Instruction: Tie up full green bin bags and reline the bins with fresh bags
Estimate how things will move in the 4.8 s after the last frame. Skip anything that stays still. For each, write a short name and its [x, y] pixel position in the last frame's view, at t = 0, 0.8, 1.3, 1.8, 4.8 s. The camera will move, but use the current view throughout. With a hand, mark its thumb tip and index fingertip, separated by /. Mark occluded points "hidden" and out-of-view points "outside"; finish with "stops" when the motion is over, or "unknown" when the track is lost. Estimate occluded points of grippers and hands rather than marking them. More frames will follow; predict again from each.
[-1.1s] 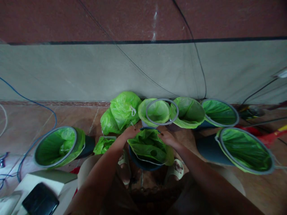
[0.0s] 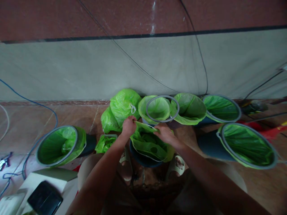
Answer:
left hand: [133, 122]/[136, 121] [140, 130]/[137, 126] [134, 135]/[134, 134] [138, 126]/[140, 129] [151, 137]/[153, 141]
right hand: [155, 132]/[154, 129] [160, 131]/[160, 125] [158, 122]/[156, 123] [151, 135]/[154, 138] [151, 141]/[152, 142]

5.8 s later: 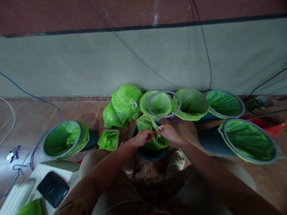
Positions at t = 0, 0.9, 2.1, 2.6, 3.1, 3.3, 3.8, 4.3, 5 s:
green drawstring bag of rubbish: [152, 133] [153, 133] [154, 138] [154, 137] [153, 137] [153, 139] [153, 141] [151, 139] [151, 139]
left hand: [153, 134]/[154, 135] [152, 133]/[150, 135] [158, 129]/[160, 130] [155, 122]/[156, 125] [149, 121]/[151, 123] [154, 124]/[155, 129] [163, 138]/[166, 139] [155, 122]/[155, 127] [157, 126]/[159, 125]
right hand: [158, 132]/[159, 134] [157, 125]/[158, 130] [159, 116]/[157, 116] [161, 116]/[160, 113] [159, 117]/[161, 112] [155, 120]/[152, 113] [157, 116]/[156, 108] [155, 123]/[154, 127] [155, 127]/[153, 128]

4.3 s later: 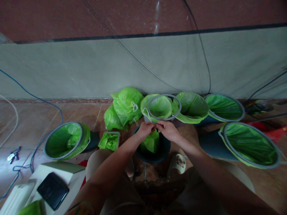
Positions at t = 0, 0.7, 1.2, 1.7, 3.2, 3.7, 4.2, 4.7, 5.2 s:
left hand: [155, 125]/[155, 130] [158, 129]/[160, 127] [155, 124]/[157, 125] [156, 124]/[158, 124] [155, 129]/[154, 131] [155, 124]/[154, 128] [158, 131]/[158, 129] [156, 125]/[156, 127] [155, 124]/[153, 124]
right hand: [156, 125]/[155, 129] [155, 130]/[153, 130] [154, 129]/[153, 130] [159, 122]/[159, 122] [157, 123]/[160, 129] [156, 123]/[157, 127] [155, 125]/[153, 127] [157, 127]/[156, 128] [158, 135]/[163, 139]

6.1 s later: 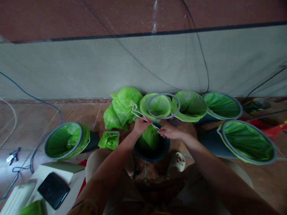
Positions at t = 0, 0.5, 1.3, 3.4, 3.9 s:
left hand: [152, 123]/[151, 122] [153, 126]/[157, 125] [155, 127]/[155, 124] [155, 121]/[150, 116] [153, 124]/[154, 127]
right hand: [155, 132]/[161, 137] [154, 126]/[154, 128] [157, 125]/[156, 126] [154, 126]/[156, 129] [154, 124]/[158, 116]

